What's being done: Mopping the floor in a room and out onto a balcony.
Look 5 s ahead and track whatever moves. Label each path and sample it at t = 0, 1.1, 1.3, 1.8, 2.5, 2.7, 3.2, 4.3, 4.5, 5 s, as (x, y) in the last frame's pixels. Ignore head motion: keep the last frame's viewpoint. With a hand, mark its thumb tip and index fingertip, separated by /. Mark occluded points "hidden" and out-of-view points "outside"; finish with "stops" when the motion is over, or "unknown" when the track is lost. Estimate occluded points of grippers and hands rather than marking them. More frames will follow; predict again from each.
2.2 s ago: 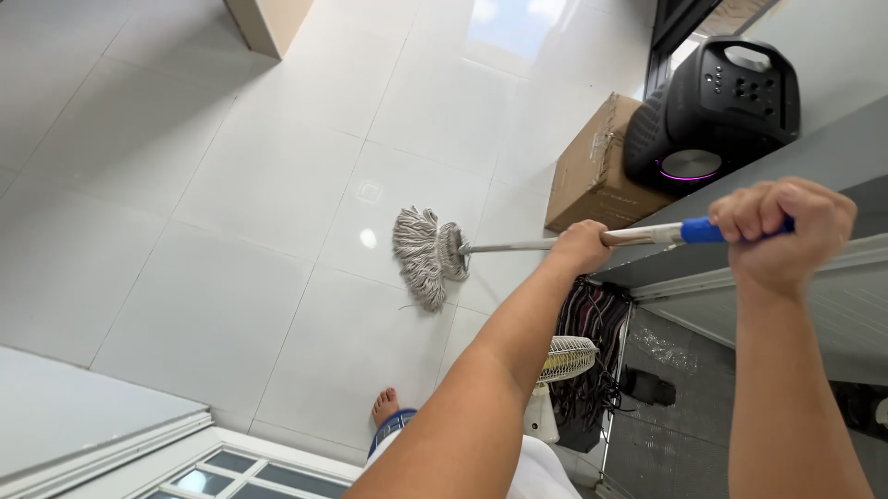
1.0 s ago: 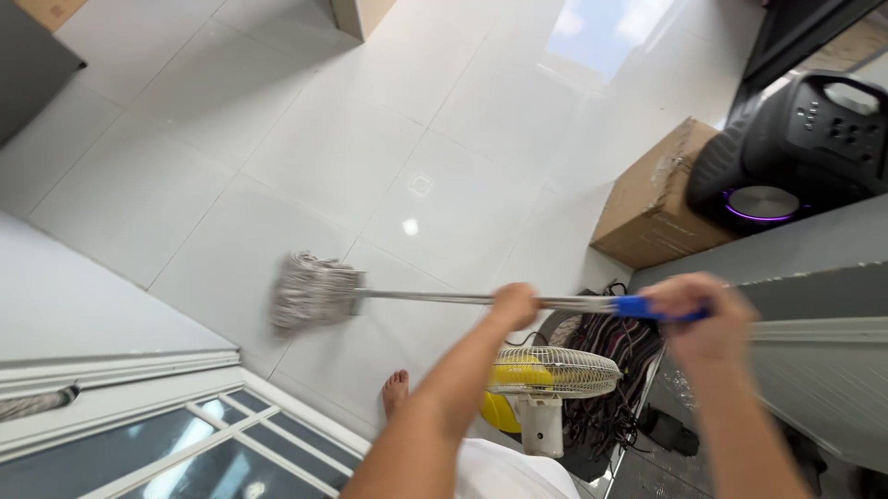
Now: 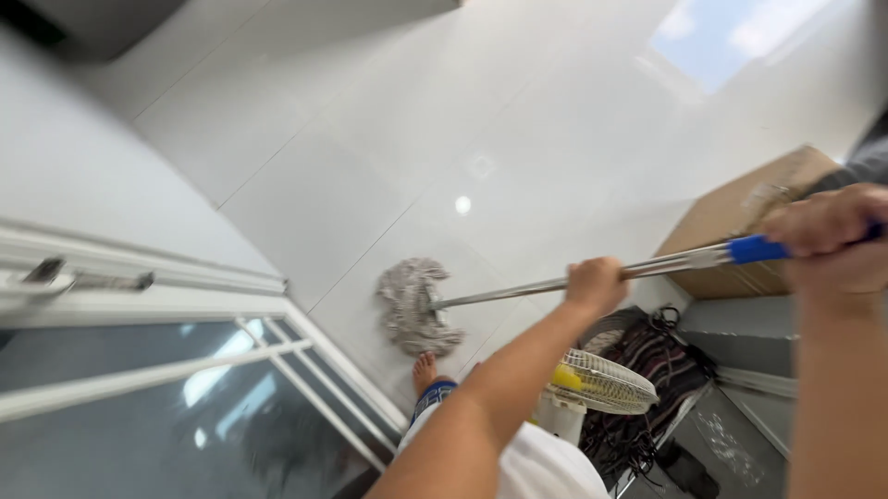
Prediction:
string mop with metal pole and blue grip: (534, 288) (632, 318) (656, 319) (666, 324) (684, 189) (670, 134) (676, 185) (679, 222) (678, 231) (639, 205)
left hand: (622, 278)/(619, 283) (701, 361)/(705, 352) (696, 380)/(706, 363) (711, 385)/(679, 374) (616, 241)/(609, 212) (566, 239)/(561, 198) (594, 258)/(599, 215) (538, 264)/(534, 237) (563, 223)/(554, 212) (611, 220)/(595, 214)
right hand: (847, 205)/(823, 247) outside outside (859, 444)/(849, 438) (640, 229)/(650, 239) (617, 177)/(630, 181) (648, 270)/(660, 273) (663, 263)/(664, 275) (681, 261)/(681, 274) (601, 230)/(611, 230)

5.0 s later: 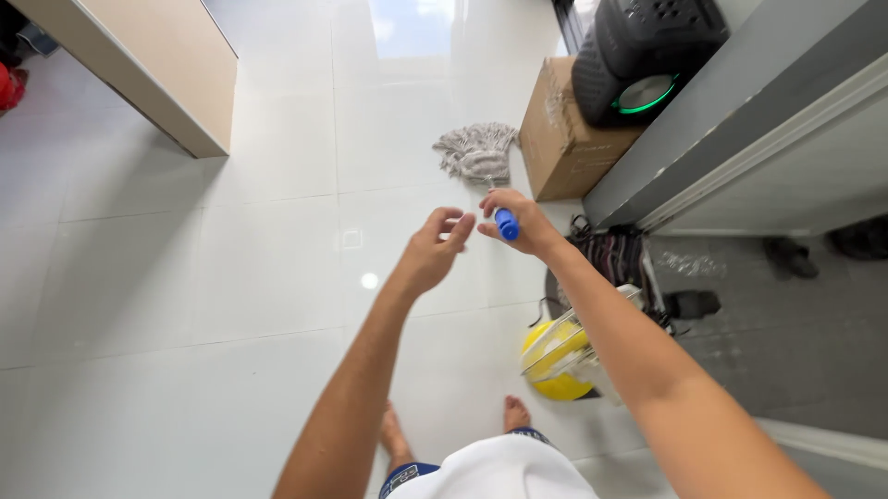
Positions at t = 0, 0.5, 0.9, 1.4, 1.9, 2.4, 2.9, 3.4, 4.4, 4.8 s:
string mop with metal pole and blue grip: (494, 189) (376, 228) (325, 251) (453, 216) (399, 219) (355, 237) (463, 217) (350, 226) (423, 291) (459, 241)
left hand: (469, 226)/(461, 225) (213, 237)/(216, 267) (149, 185)/(154, 233) (373, 196)/(361, 221) (266, 237)/(242, 247) (219, 225)/(198, 245) (380, 256)/(370, 272) (274, 281)/(271, 312) (425, 311)/(416, 313) (426, 197)/(434, 222)
right hand: (481, 230)/(489, 224) (270, 281)/(277, 259) (219, 262)/(228, 253) (389, 234)/(387, 229) (301, 250)/(308, 242) (271, 256)/(282, 256) (413, 261)/(410, 259) (310, 286)/(308, 281) (405, 322)/(404, 307) (455, 218)/(451, 207)

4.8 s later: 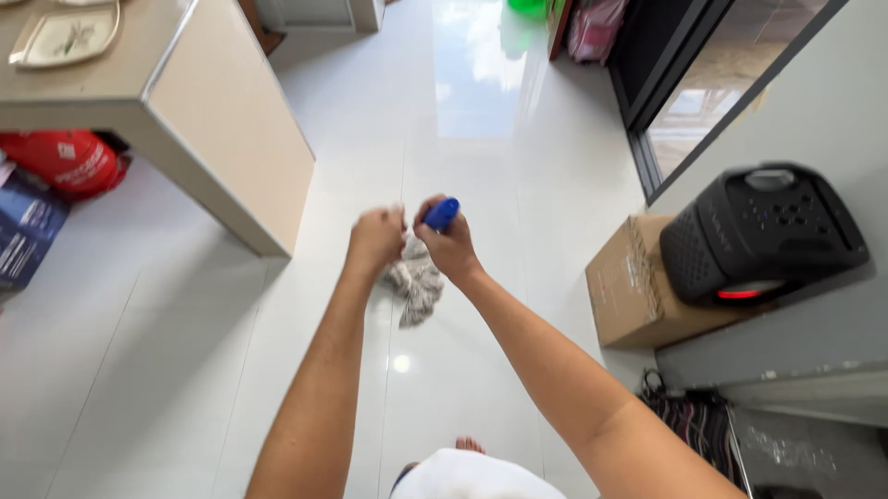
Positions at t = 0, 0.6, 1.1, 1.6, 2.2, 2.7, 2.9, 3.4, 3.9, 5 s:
string mop with metal pole and blue grip: (420, 256) (503, 130) (611, 100) (829, 6) outside outside outside outside outside outside
left hand: (400, 208)/(404, 234) (507, 149)/(494, 153) (612, 127)/(581, 139) (817, 38)/(767, 58) outside outside outside outside outside outside
right hand: (421, 233)/(419, 221) (529, 99)/(533, 90) (673, 46)/(673, 56) outside outside outside outside outside outside outside

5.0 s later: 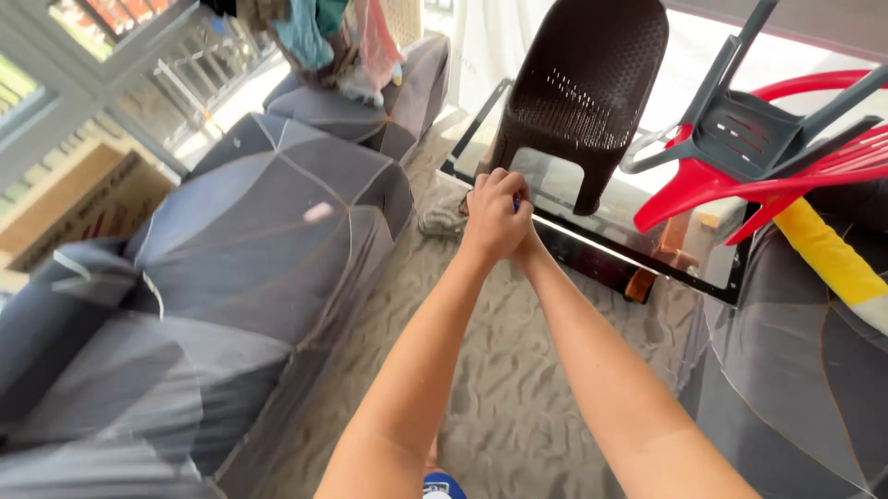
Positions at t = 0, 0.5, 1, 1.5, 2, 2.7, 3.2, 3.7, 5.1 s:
string mop with metal pole and blue grip: (463, 216) (448, 165) (431, 196) (441, 389) (461, 407) (404, 172) (399, 128) (374, 99) (406, 96)
left hand: (526, 208)/(523, 204) (523, 102)/(527, 102) (505, 184)/(501, 182) (533, 397)/(547, 391) (530, 436)/(540, 425) (404, 257)/(396, 236) (367, 230)/(362, 219) (369, 168)/(365, 161) (349, 192)/(348, 194)
right hand: (477, 233)/(476, 221) (465, 138)/(470, 127) (474, 205)/(486, 190) (539, 434)/(541, 432) (526, 484)/(523, 498) (379, 189)/(383, 193) (387, 166)/(398, 170) (374, 102)/(376, 110) (393, 128)/(399, 130)

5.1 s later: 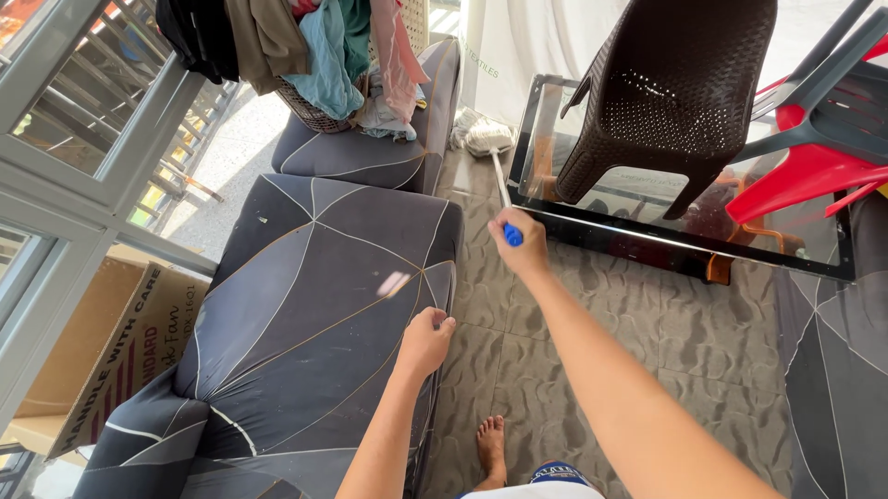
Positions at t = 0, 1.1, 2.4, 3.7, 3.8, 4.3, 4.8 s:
string mop with metal pole and blue grip: (499, 180) (483, 250) outside outside outside outside outside
left hand: (452, 320)/(443, 315) (459, 355)/(450, 352) outside outside outside outside outside
right hand: (491, 226)/(501, 227) (485, 305)/(499, 302) outside outside outside outside outside

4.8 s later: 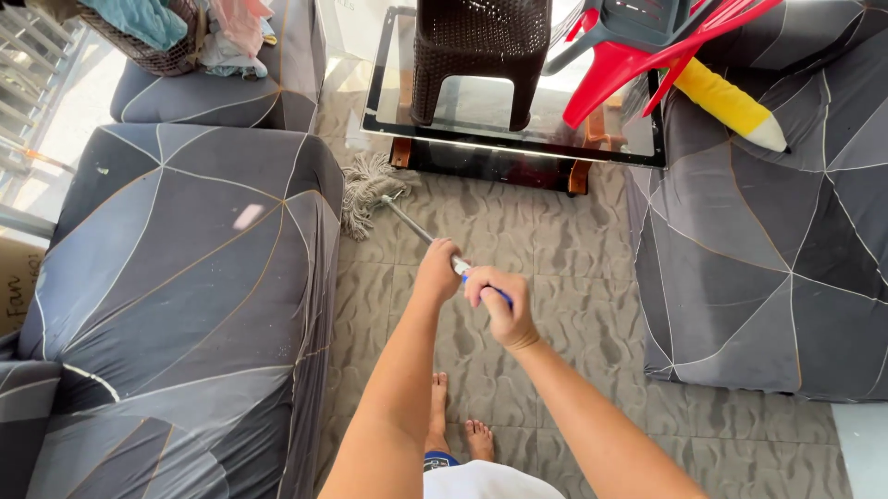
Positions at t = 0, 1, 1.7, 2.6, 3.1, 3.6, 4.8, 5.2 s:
string mop with metal pole and blue grip: (420, 233) (405, 207) (579, 343) (598, 339) (611, 392) (678, 376) outside (773, 396)
left hand: (472, 264)/(459, 258) (467, 234)/(463, 229) (621, 335)/(611, 335) (579, 385)/(543, 346) (628, 421)/(629, 396) (571, 402)/(534, 374) (644, 424)/(612, 399) (653, 428)/(621, 404)
right hand: (489, 289)/(481, 299) (495, 219)/(494, 233) (739, 380)/(728, 401) (624, 362)/(624, 373) (666, 477)/(669, 481) (706, 408)/(704, 419) outside (796, 434)/(789, 442)

